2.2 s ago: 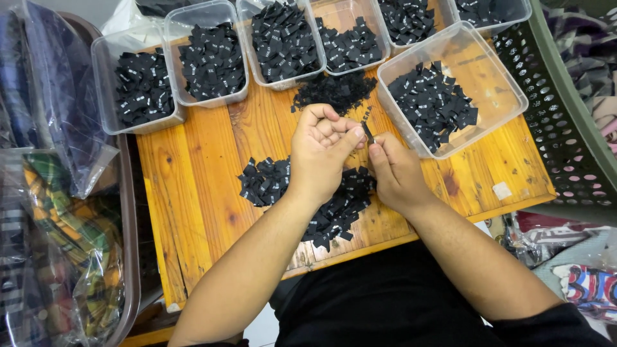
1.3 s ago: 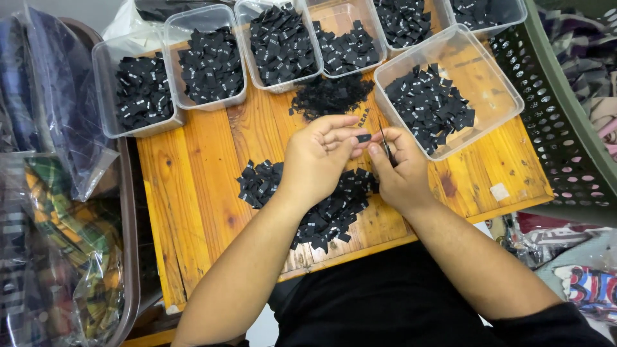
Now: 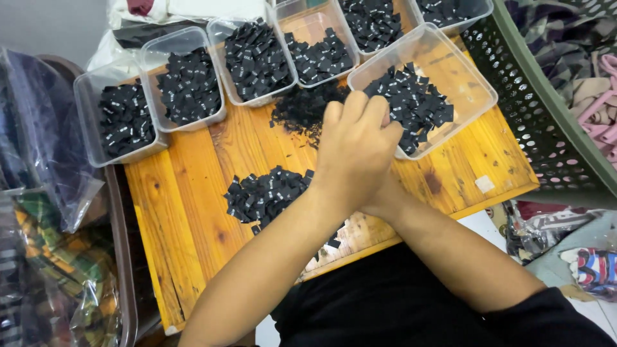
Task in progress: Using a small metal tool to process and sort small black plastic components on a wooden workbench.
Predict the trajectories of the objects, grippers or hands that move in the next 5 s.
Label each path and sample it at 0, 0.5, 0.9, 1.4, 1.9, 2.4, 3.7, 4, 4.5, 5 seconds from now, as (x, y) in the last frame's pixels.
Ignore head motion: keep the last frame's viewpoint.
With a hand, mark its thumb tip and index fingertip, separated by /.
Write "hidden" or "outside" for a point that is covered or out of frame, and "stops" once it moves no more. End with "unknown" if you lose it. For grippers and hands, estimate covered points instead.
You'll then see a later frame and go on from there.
small metal thread snips: (360, 141) (356, 137) (374, 138) (373, 139) (359, 140) (370, 151) (386, 150) (379, 150) (368, 155) (365, 158)
small black label: hidden hidden hidden hidden (320, 150) (340, 152) (361, 160) (356, 159) (344, 159) (335, 160)
left hand: (385, 120)/(386, 135) (308, 131)/(307, 133) (312, 177)/(311, 173) (314, 172)/(312, 171) (318, 156)/(320, 147) (328, 159)/(335, 147) (318, 167)/(328, 150) (309, 163)/(318, 147) (296, 139)/(303, 135) (329, 150)/(334, 140)
right hand: (346, 155)/(345, 140) (359, 147)/(347, 155) (370, 152)/(361, 159) (369, 152)/(361, 158) (364, 151)/(349, 155) (351, 150)/(351, 148) (373, 152)/(367, 152) (368, 153)/(363, 152) (357, 151)/(355, 151) (346, 152)/(347, 151)

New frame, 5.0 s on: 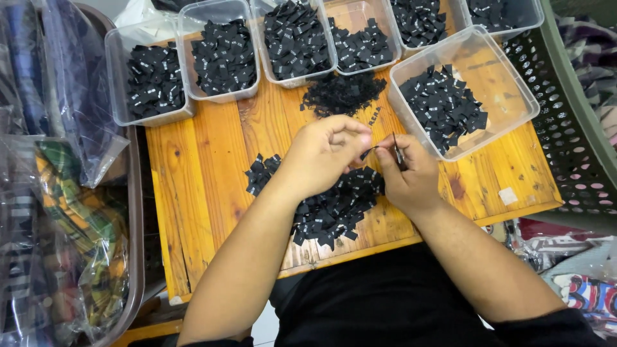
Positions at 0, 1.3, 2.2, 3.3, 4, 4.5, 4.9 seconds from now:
small metal thread snips: (398, 154) (381, 140) (377, 140) (389, 133) (385, 132) (398, 148) (397, 145)
small black label: (368, 152) (370, 132) (371, 134) (363, 130) (367, 129) (374, 143) (372, 140)
right hand: (379, 146)/(380, 144) (393, 146)/(373, 150) (384, 148)/(373, 162) (398, 136)/(379, 146) (393, 139)/(375, 149) (386, 143)/(384, 143) (385, 140)/(381, 141)

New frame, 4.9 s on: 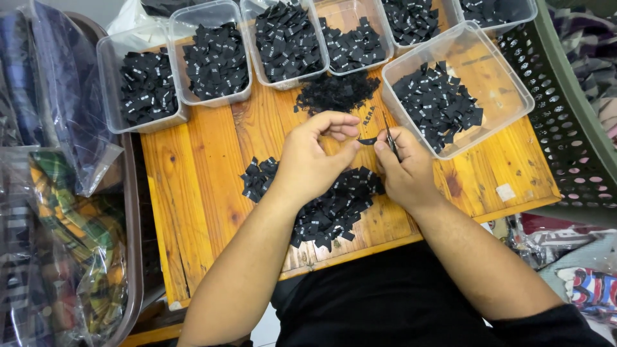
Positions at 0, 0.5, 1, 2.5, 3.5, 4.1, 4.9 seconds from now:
small metal thread snips: (392, 146) (375, 148) (377, 153) (368, 132) (379, 135) (370, 139) (364, 151)
small black label: hidden hidden hidden (332, 134) (345, 136) (344, 133) (352, 142)
left hand: (358, 144)/(362, 121) (376, 115)/(386, 98) (373, 97)/(379, 81) (323, 140)/(326, 135) (339, 139)/(341, 130) (342, 135)/(342, 127) (349, 145)/(349, 138)
right hand: (381, 140)/(376, 141) (361, 152)/(360, 142) (370, 160)/(375, 139) (342, 134)/(339, 124) (351, 132)/(351, 125) (372, 147)/(357, 141) (364, 155)/(359, 165)

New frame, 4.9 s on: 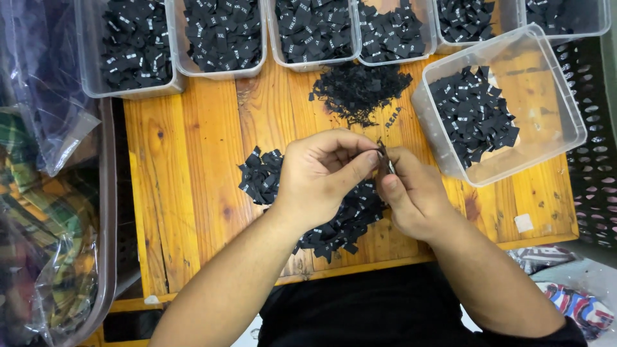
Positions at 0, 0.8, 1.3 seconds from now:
right hand: (388, 169)/(377, 175) (389, 169)/(381, 192) (386, 167)/(381, 192)

